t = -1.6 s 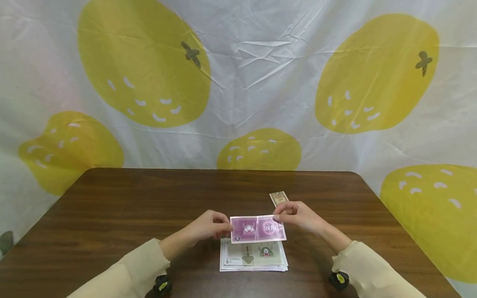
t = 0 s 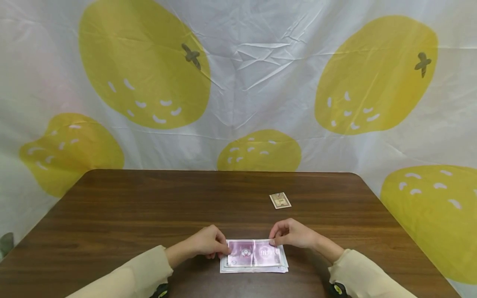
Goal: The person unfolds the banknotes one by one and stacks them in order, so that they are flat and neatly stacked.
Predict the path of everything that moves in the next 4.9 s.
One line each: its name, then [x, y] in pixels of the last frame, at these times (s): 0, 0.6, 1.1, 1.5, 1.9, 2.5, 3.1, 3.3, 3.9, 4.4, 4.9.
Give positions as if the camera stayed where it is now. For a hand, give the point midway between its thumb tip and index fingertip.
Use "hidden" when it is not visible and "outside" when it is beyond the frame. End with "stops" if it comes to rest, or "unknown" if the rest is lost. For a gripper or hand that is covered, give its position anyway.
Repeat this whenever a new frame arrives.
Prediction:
left hand: [231, 248] [231, 246] [231, 245] [233, 230] [236, 216] [253, 197] [261, 190] [264, 189] [273, 191] [271, 197] [270, 201]
right hand: [272, 237] [271, 237] [271, 236] [276, 223] [283, 209] [292, 197] [290, 195] [288, 196] [287, 197] [286, 199] [285, 200]

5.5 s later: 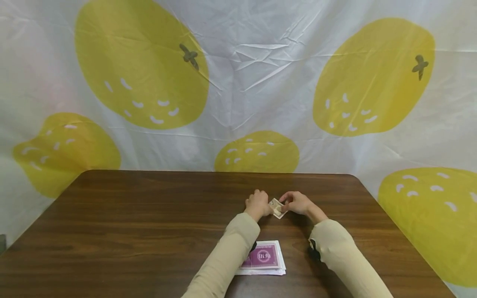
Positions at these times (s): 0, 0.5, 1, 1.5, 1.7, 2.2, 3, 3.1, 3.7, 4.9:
small brown banknote: [277, 209] [277, 208] [277, 210] [278, 210] [278, 210] [276, 210] [277, 209] [277, 210] [275, 202] [268, 194]
left hand: [269, 203] [271, 204] [270, 204] [271, 205] [272, 206] [269, 205] [270, 204] [271, 204] [268, 196] [258, 191]

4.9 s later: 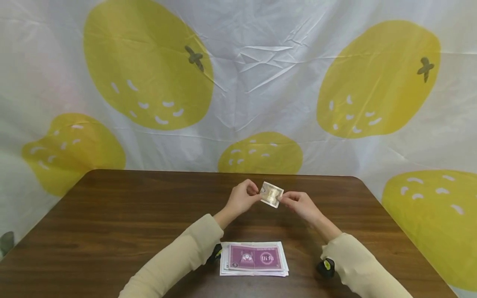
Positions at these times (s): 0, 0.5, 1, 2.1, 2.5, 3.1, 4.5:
small brown banknote: [271, 195] [269, 200] [266, 203] [264, 209] [259, 213] [260, 221] [255, 253]
left hand: [261, 191] [265, 191] [261, 194] [256, 198] [251, 204] [247, 213] [241, 238]
right hand: [280, 197] [276, 201] [274, 201] [275, 203] [276, 204] [279, 208] [273, 240]

